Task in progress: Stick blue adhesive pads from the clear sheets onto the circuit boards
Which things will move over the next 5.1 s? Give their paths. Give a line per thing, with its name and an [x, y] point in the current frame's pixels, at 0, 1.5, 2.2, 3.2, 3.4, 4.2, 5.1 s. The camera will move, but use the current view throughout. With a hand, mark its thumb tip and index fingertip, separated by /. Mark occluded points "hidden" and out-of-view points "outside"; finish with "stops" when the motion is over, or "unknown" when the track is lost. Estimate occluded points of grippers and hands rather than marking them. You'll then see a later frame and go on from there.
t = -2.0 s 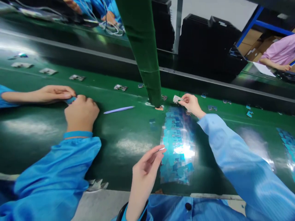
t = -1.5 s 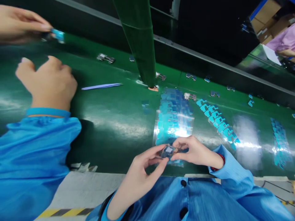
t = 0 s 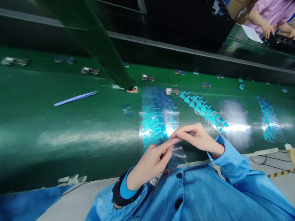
small circuit board: [157, 178] [182, 148] [185, 169] [182, 134] [182, 135] [182, 139] [182, 138]
blue adhesive pad: hidden hidden [183, 143] [182, 136] [182, 135] [182, 139] [182, 138]
left hand: [173, 147]/[182, 142] [182, 139]/[180, 134] [183, 163]/[175, 171] [174, 136]/[176, 126] [175, 141]/[177, 127] [174, 147]/[176, 128] [175, 145]/[177, 127]
right hand: [175, 133]/[170, 138] [242, 107]/[237, 110] [193, 137]/[191, 139] [194, 131]/[197, 131] stops

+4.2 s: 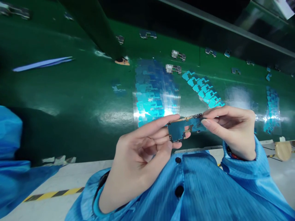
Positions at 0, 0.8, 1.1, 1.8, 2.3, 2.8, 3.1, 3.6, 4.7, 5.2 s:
small circuit board: [184, 128] [185, 127] [185, 127] [182, 124] [181, 122] [180, 119] [214, 65] [232, 57] hidden hidden
small circuit board: [178, 55] [178, 55] [178, 55] [178, 55] [178, 55] [178, 55] [178, 55] [208, 56] [128, 154] [139, 158]
blue adhesive pad: [184, 128] [184, 127] [185, 127] [182, 124] [181, 122] [180, 119] [213, 65] [232, 57] hidden hidden
left hand: [177, 139]/[180, 116] [179, 137]/[183, 114] [181, 134]/[184, 115] [180, 127]/[178, 114] [180, 126]/[177, 112] [183, 121]/[179, 110] [168, 113]/[165, 99] [152, 116]/[153, 109] [135, 123]/[140, 127] [153, 125]/[146, 146]
right hand: [200, 122]/[204, 121] [201, 122]/[205, 120] [201, 122]/[205, 121] [199, 120]/[202, 119] [195, 120]/[201, 116] [196, 123]/[194, 119] [221, 59]/[217, 71] [201, 58]/[203, 55] [163, 121]/[159, 113] [164, 128]/[155, 122]

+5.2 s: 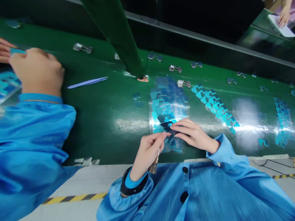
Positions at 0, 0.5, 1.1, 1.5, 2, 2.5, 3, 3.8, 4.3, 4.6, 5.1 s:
small circuit board: [154, 163] [152, 170] [158, 175] [161, 169] [161, 168] [153, 137] [179, 128] [189, 130] [186, 131] [185, 129] [184, 127]
blue adhesive pad: [170, 136] [178, 142] [182, 136] [184, 133] [184, 134] [185, 128] [195, 122] [190, 130] [185, 130] [184, 128] [183, 126]
left hand: [167, 133]/[161, 152] [169, 138]/[168, 149] [173, 140]/[174, 142] [171, 138]/[170, 140] [172, 136]/[170, 138] [150, 123]/[158, 120] [178, 127]/[175, 120] [184, 143]/[184, 122] [184, 142]/[185, 124] [181, 140]/[183, 122] [180, 139]/[184, 122]
right hand: [176, 136]/[169, 130] [186, 138]/[180, 140] [185, 137]/[182, 125] [188, 135]/[189, 137] [188, 136]/[188, 133] [191, 130]/[193, 131] [202, 124]/[204, 124] [203, 132]/[206, 131] [202, 133]/[203, 132] stops

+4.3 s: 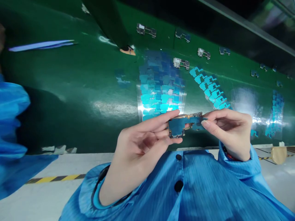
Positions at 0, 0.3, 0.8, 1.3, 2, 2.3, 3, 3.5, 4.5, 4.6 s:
small circuit board: hidden hidden hidden hidden hidden hidden [190, 112] [205, 62] [225, 45] [225, 45]
small circuit board: [204, 54] [204, 54] [204, 54] [204, 54] [204, 54] [204, 54] [204, 54] [204, 54] [199, 76] [174, 121]
blue adhesive pad: hidden hidden hidden hidden hidden hidden [190, 112] [204, 62] [225, 45] [225, 45]
left hand: [178, 134]/[182, 112] [175, 132]/[179, 111] [173, 130]/[179, 110] [174, 130]/[179, 110] [182, 127]/[181, 112] [182, 122]/[177, 113] [181, 118]/[174, 111] [160, 105]/[157, 95] [167, 116]/[159, 97] [177, 124]/[177, 113]
right hand: [200, 124]/[202, 123] [200, 124]/[202, 123] [199, 123]/[202, 122] [200, 123]/[202, 121] [198, 122]/[201, 122] [194, 122]/[197, 120] [187, 114]/[195, 107] [206, 65]/[203, 80] [200, 84]/[204, 83] [181, 122]/[182, 119]

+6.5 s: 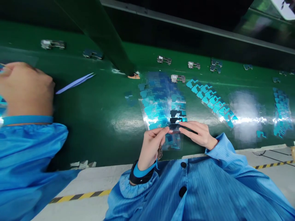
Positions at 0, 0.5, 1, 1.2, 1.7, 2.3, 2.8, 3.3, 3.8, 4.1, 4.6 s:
small circuit board: [159, 151] [160, 147] [160, 161] [156, 163] [156, 160] [186, 127] stops
blue adhesive pad: [174, 127] [173, 132] [174, 134] [176, 134] [176, 134] [187, 127] stops
left hand: [170, 127]/[162, 144] [168, 122]/[165, 137] [169, 141]/[169, 138] [166, 139]/[166, 138] [166, 134]/[166, 146] [179, 130]/[180, 118] [181, 137]/[182, 117] [182, 138]/[182, 118] [182, 137]/[182, 117] stops
right hand: [187, 133]/[177, 131] [186, 141]/[178, 145] [180, 133]/[178, 130] [185, 130]/[182, 123] [185, 131]/[187, 130] [200, 125]/[203, 124] stops

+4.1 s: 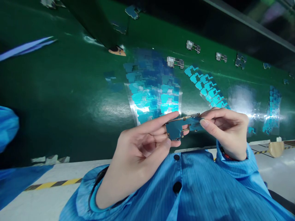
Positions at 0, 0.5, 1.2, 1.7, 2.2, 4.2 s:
small circuit board: [194, 47] [194, 47] [194, 47] [194, 47] [194, 47] [230, 49]
left hand: [179, 137]/[180, 112] [178, 136]/[180, 113] [176, 135]/[179, 111] [178, 134]/[180, 111] [182, 128]/[181, 115] [137, 110]/[141, 103]
right hand: [199, 123]/[201, 123] [200, 122]/[202, 122] [200, 121]/[202, 121] [199, 122]/[202, 121] [198, 122]/[201, 122] [224, 46]/[221, 42]

